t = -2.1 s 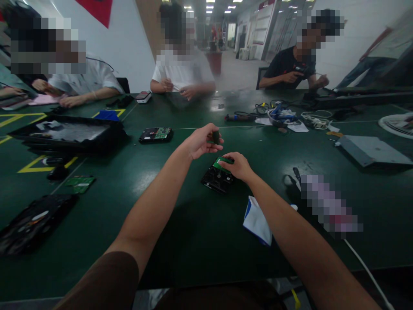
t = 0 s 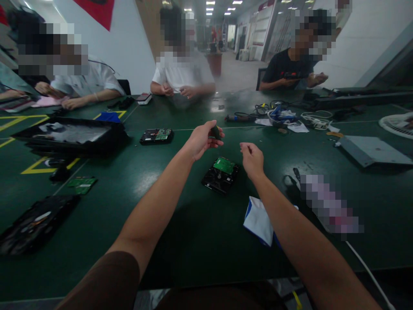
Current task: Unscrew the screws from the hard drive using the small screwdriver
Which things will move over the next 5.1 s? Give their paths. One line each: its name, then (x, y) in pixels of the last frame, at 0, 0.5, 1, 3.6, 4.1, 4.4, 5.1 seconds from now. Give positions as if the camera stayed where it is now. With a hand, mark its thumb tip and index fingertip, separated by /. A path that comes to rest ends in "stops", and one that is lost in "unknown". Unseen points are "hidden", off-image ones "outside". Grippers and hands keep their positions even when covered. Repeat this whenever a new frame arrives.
small black and yellow screwdriver: (216, 133) (224, 134) (259, 118) (249, 156) (236, 156) (205, 165) (193, 178)
black hard drive: (219, 177) (219, 177) (223, 177) (187, 186) (187, 186) (185, 186) (171, 200)
black hard drive: (40, 223) (40, 223) (40, 223) (47, 214) (69, 203) (97, 196) (149, 167)
green circuit board: (81, 184) (81, 184) (81, 184) (81, 184) (92, 179) (117, 173) (169, 156)
green circuit board: (224, 165) (224, 165) (227, 166) (191, 172) (191, 172) (190, 172) (179, 186)
left hand: (216, 120)/(222, 130) (223, 115)/(226, 127) (229, 163)/(211, 151) (82, 194)/(69, 191) (95, 187)/(87, 182) (120, 183)/(114, 174) (168, 169)/(168, 156)
right hand: (243, 144)/(239, 145) (227, 145)/(224, 133) (247, 123)/(248, 120) (242, 157)/(242, 157) (229, 160)/(230, 161) (201, 169)/(203, 171) (189, 183)/(191, 184)

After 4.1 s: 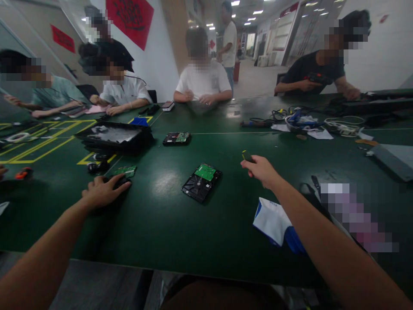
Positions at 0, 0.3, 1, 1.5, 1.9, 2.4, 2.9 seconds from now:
small black and yellow screwdriver: (249, 159) (218, 166) (207, 177) (240, 161) (275, 161) stops
black hard drive: (201, 184) (200, 184) (187, 195) (186, 201) stops
black hard drive: (108, 189) (128, 186) (170, 165) (202, 159) (230, 163) (238, 166) (238, 166)
green circuit board: (127, 171) (145, 168) (187, 156) (217, 152) (246, 157) (255, 158) (255, 158)
green circuit board: (205, 172) (205, 172) (194, 183) (193, 188) (193, 188) (193, 188) (198, 187)
left hand: (127, 179)/(121, 174) (146, 177)/(142, 169) (185, 168)/(186, 157) (218, 165)/(217, 152) (252, 169)/(245, 156) (230, 169)/(220, 154) (206, 198)/(199, 172)
right hand: (241, 163)/(243, 164) (215, 170)/(217, 172) (204, 181)/(205, 182) (237, 165)/(236, 165) (267, 158)/(268, 157) stops

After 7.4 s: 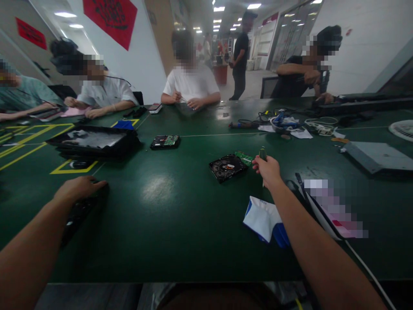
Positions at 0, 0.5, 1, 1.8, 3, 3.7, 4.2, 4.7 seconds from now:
small black and yellow screwdriver: (263, 160) (251, 155) (248, 153) (244, 149) hidden (243, 164) (242, 167) (254, 159)
black hard drive: (81, 213) (80, 212) (61, 221) stops
green circuit board: (243, 158) (243, 156) (242, 155) (246, 155) hidden (233, 164) stops
left hand: (109, 181)/(95, 183) (106, 180)/(92, 184) (166, 167)/(158, 158) (229, 175)/(221, 157) (228, 178)/(223, 158) (227, 176)/(221, 165) (229, 178)/(226, 167) (236, 182)/(237, 171)
right hand: (255, 158)/(255, 157) (244, 157)/(251, 154) (242, 156)/(250, 152) (246, 154)/(248, 151) unknown

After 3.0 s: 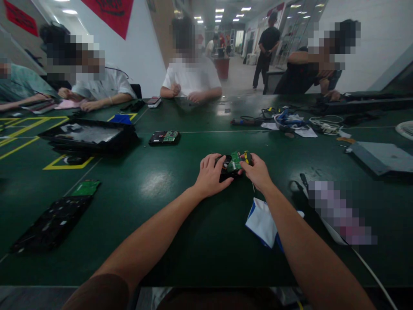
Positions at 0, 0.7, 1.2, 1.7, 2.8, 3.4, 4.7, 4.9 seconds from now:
small black and yellow screwdriver: hidden (245, 163) (245, 166) (258, 159) (248, 164) (247, 157) (246, 153) (247, 153)
left hand: (230, 178)/(225, 157) (228, 176)/(222, 164) (231, 177)/(227, 166) (239, 183)/(239, 171) (236, 180)/(235, 175) stops

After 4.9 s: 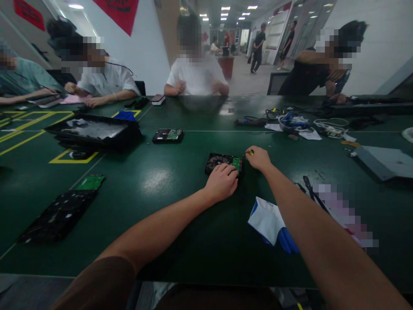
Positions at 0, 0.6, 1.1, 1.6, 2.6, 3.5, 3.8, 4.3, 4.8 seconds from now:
small black and yellow screwdriver: (250, 153) (247, 154) (246, 154) (245, 153) (244, 165) (246, 166) (244, 169) (236, 169) (237, 172)
black hard drive: (223, 165) (223, 165) (223, 165) (223, 165) (222, 166) (221, 167) (221, 174) stops
green circuit board: (237, 163) (237, 163) (237, 163) (237, 163) (231, 166) (232, 167) (228, 166) stops
left hand: (237, 178)/(239, 173) (236, 180)/(239, 172) (236, 180)/(239, 172) (236, 181)/(239, 172) (217, 166)/(215, 157) (219, 164)/(214, 157) (215, 169)/(210, 166) (210, 166)/(217, 157) (211, 167)/(219, 161)
right hand: (247, 153)/(246, 152) (243, 155)/(244, 155) (243, 154)/(242, 153) (242, 154)/(242, 154) (242, 164)/(240, 164) (243, 165)/(242, 166) (242, 168)/(240, 168) (235, 169)/(234, 169) (234, 170)/(233, 170)

